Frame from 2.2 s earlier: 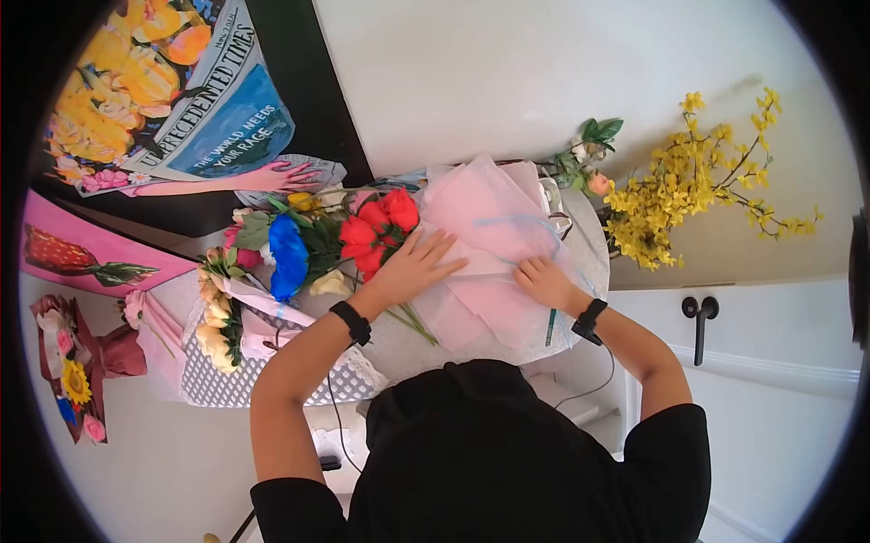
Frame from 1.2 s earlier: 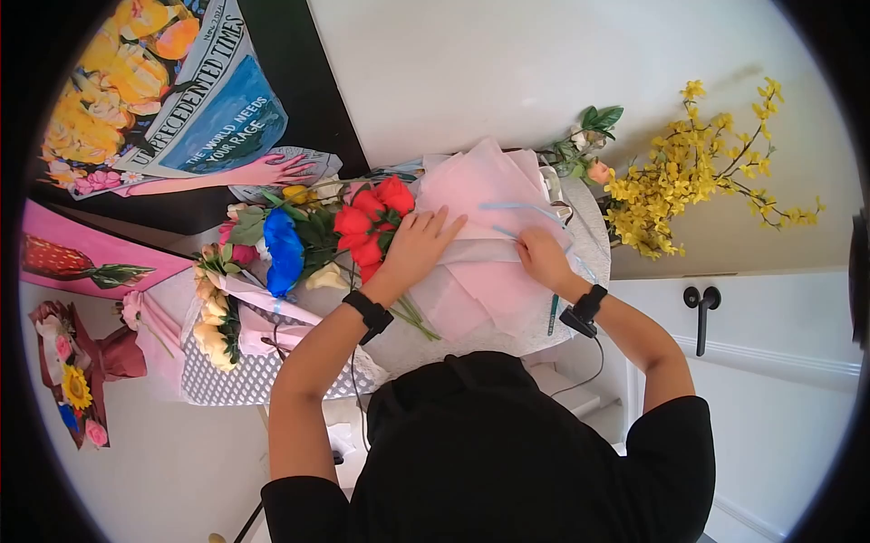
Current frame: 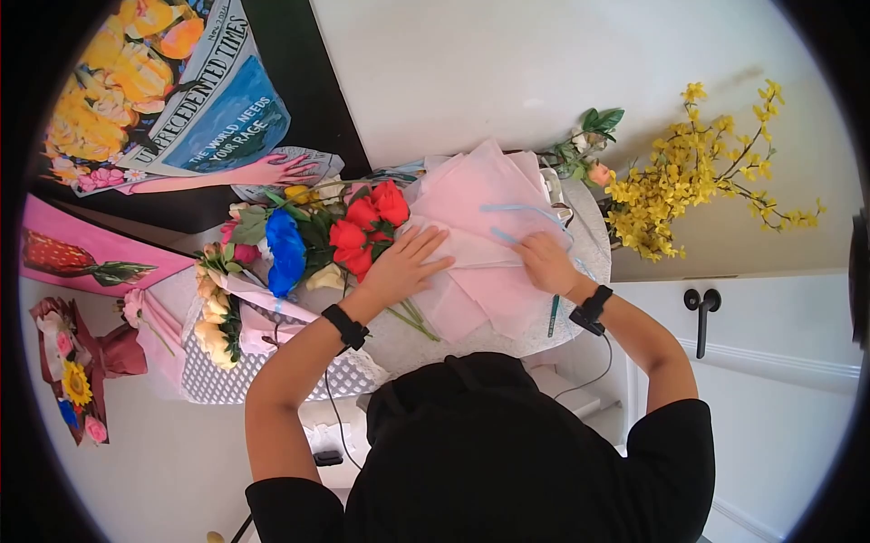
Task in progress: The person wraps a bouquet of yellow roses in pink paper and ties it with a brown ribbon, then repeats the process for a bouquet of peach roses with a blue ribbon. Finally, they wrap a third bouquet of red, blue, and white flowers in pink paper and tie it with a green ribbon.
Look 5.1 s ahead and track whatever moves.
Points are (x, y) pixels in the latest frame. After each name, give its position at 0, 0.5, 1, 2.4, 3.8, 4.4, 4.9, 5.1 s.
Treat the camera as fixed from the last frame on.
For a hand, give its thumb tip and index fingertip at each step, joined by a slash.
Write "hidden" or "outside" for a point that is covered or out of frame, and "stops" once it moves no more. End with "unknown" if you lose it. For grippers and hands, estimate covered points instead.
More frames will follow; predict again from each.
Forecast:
bunch of red roses: (368, 225) (368, 225) (368, 225) (384, 200) (392, 201) (383, 201) stops
pink wrapping paper sheet: (478, 252) (475, 253) (479, 250) (444, 288) (445, 268) (415, 282) stops
light blue ribbon: (522, 209) (522, 209) (531, 225) (431, 298) (454, 268) (444, 264) (430, 255) (432, 256)
left hand: (429, 286)/(453, 258) (450, 251)/(458, 223) (441, 261)/(437, 233) (444, 266)/(451, 248) (433, 244)/(429, 226) (448, 247)/(447, 245) (425, 235)/(426, 245) (429, 233)/(430, 246)
right hand: (524, 268)/(515, 245) (476, 294)/(462, 256) (552, 213)/(548, 202) (448, 280)/(442, 269) (464, 269)/(471, 263) (468, 257)/(471, 260) (462, 245)/(437, 240) (443, 261)/(426, 261)

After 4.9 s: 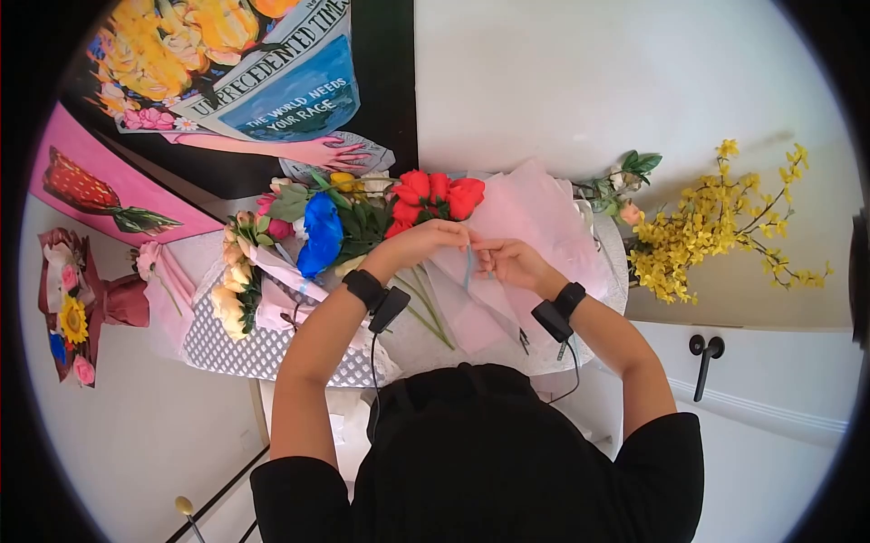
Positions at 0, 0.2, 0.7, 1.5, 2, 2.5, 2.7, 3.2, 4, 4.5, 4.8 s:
light blue ribbon: (470, 262) (473, 263) (473, 271) (480, 267) (481, 269) (487, 279) (492, 276) (477, 278) (469, 268) (475, 268) (478, 267)
left hand: (466, 243)/(464, 252) (470, 242)/(469, 253) (468, 273)/(468, 255) (475, 261)/(483, 254) (463, 275)/(468, 267) (453, 299)/(455, 291) (455, 298)/(462, 288) (448, 289)/(456, 282) (463, 275)/(470, 274) (468, 271)/(475, 262) (470, 275)/(476, 264)
right hand: (497, 258)/(474, 250) (477, 270)/(460, 268) (485, 254)/(485, 270) (479, 278)/(476, 275) (498, 265)/(495, 266) (514, 250)/(513, 270) (516, 248)/(517, 266) (502, 272)/(505, 269) (477, 265)/(484, 266) stops

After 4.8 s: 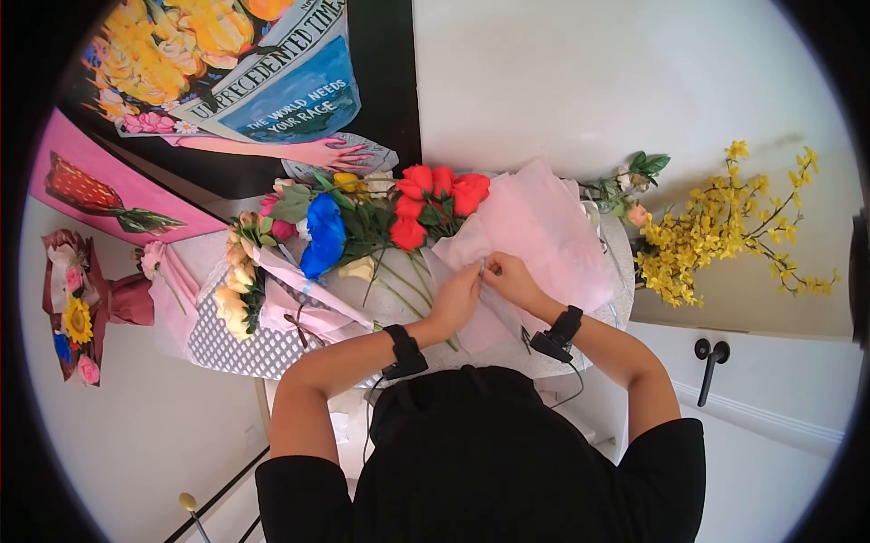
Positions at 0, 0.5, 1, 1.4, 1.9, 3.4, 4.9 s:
bunch of red roses: (435, 200) (435, 200) (435, 200) (435, 200) (429, 195) (391, 219) (414, 214)
left hand: (475, 277)/(481, 266) (474, 274)/(476, 268) (457, 286)/(453, 282) (466, 257)/(453, 244) (459, 218)/(452, 218) (445, 220)/(438, 215) (446, 266)/(459, 232)
right hand: (483, 272)/(485, 271) (483, 274)/(488, 274) (501, 280)/(505, 279) (484, 263)/(492, 257) (493, 277)/(484, 259) (503, 268)/(478, 236) (508, 260)/(493, 272)

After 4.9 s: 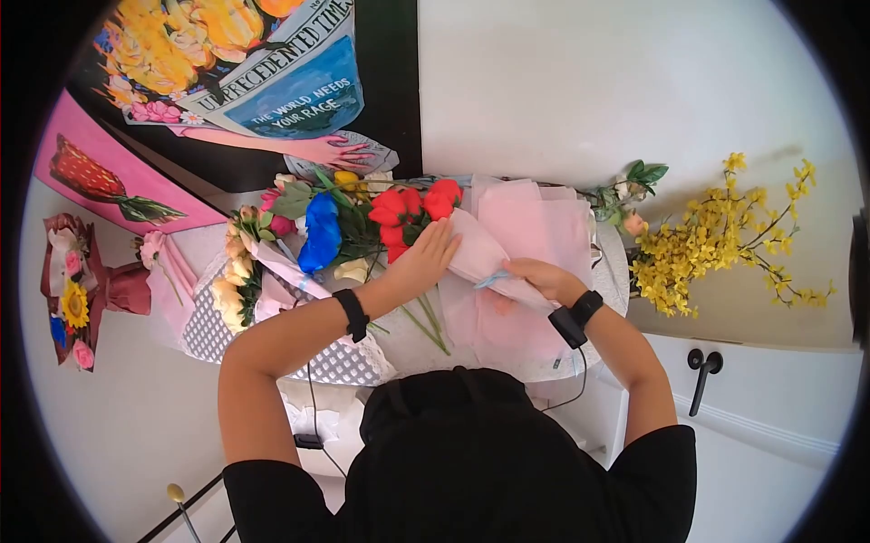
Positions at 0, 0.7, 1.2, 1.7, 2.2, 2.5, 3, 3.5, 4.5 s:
bunch of red roses: (412, 214) (408, 207) (404, 209) (404, 212) (403, 215) (407, 220) (407, 239) (421, 217) (224, 255)
pink wrapping paper sheet: (487, 262) (489, 259) (490, 259) (494, 260) (482, 269) (472, 266) (469, 276) (485, 271) (261, 309)
light blue ribbon: (491, 280) (500, 269) (508, 273) (506, 275) (490, 287) (487, 289) (484, 298) (495, 295) (286, 315)
left hand: (441, 268)/(456, 234) (440, 247)/(479, 218) (431, 244)/(449, 203) (445, 263)/(478, 239) (439, 269)/(468, 245) (392, 200)/(380, 183) (431, 188)/(438, 194) (410, 135)/(453, 139) (204, 232)/(195, 226)
right hand: (503, 264)/(488, 275) (530, 292)/(526, 306) (544, 283)/(541, 303) (529, 284)/(522, 285) (496, 290)/(489, 286) (491, 288)/(483, 273) (493, 292)/(483, 283) (505, 282)/(487, 268) (291, 286)/(295, 277)

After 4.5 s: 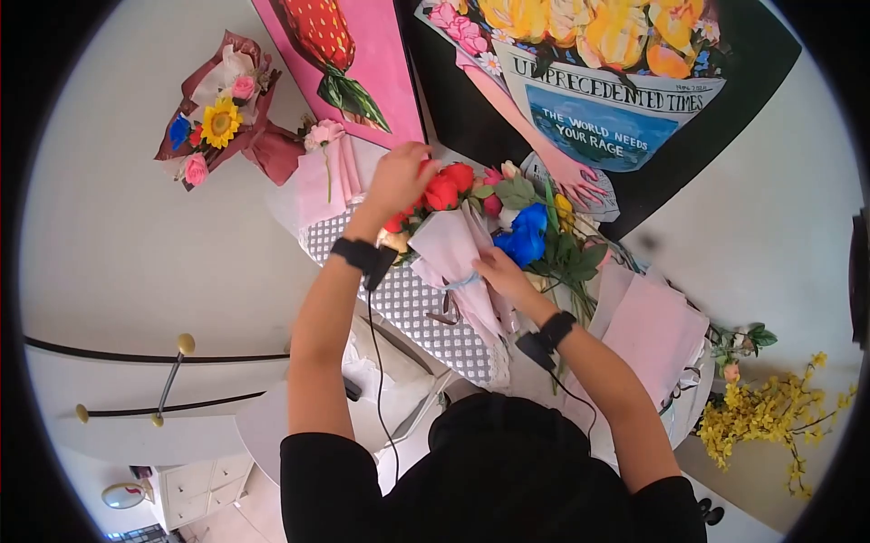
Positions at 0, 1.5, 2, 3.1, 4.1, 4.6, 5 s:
pink wrapping paper sheet: (455, 265) (471, 268) (489, 264) stops
bunch of blue roses: (523, 236) (523, 236) (533, 237) (688, 252) (773, 316) (754, 279) (761, 297)
pink wrapping paper sheet: (646, 337) (646, 337) (646, 337) (646, 337) (646, 337) (670, 362) (679, 336)
left hand: (434, 162)/(422, 150) (470, 246)/(471, 229) (537, 260)/(554, 220) (529, 243)/(534, 230) (596, 306)/(593, 301) (636, 306)/(628, 299) (623, 261)/(623, 262)
right hand: (472, 261)/(474, 255) (495, 310)/(500, 331) (580, 284)/(587, 286) (644, 256)/(636, 250) (746, 318)/(749, 317) (723, 300)/(717, 305) (734, 312)/(732, 310)

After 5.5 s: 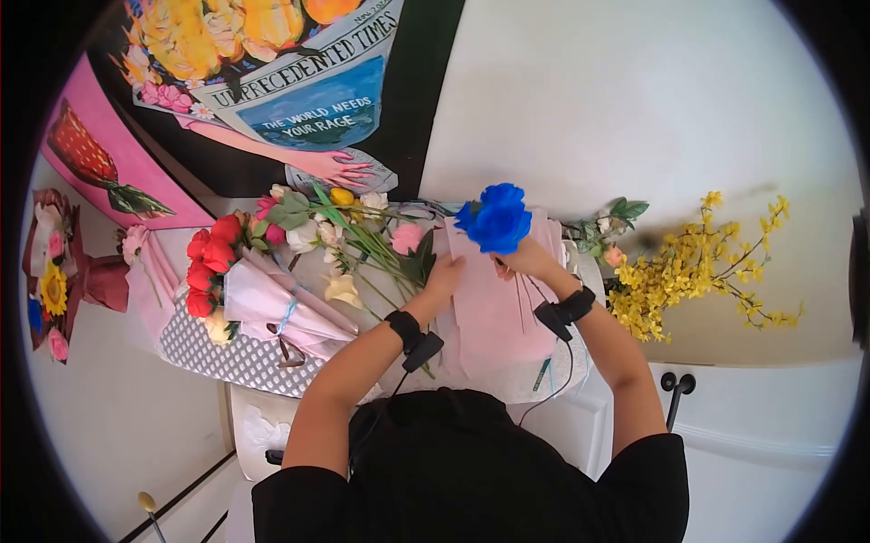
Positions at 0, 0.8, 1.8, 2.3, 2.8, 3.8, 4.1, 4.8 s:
bunch of blue roses: (495, 220) (440, 253) (443, 242) (443, 242) (443, 242) (434, 247) (433, 240) (419, 293)
pink wrapping paper sheet: (496, 305) (511, 305) (513, 286) (515, 287) (510, 293) (515, 284) (513, 280) (533, 282)
left hand: (465, 260)/(472, 257) (500, 317)/(504, 328) (494, 291)/(506, 266) (506, 246)/(512, 220) (505, 244)/(511, 233) (476, 243)/(480, 227) (480, 287)/(478, 284) (489, 244)/(486, 254)
right hand: (488, 249)/(493, 259) (477, 281)/(481, 234) (554, 277)/(558, 277) (507, 313)/(511, 280) (513, 305)/(506, 278) (511, 299)/(507, 275) (498, 281)/(496, 262) (507, 313)/(500, 289)

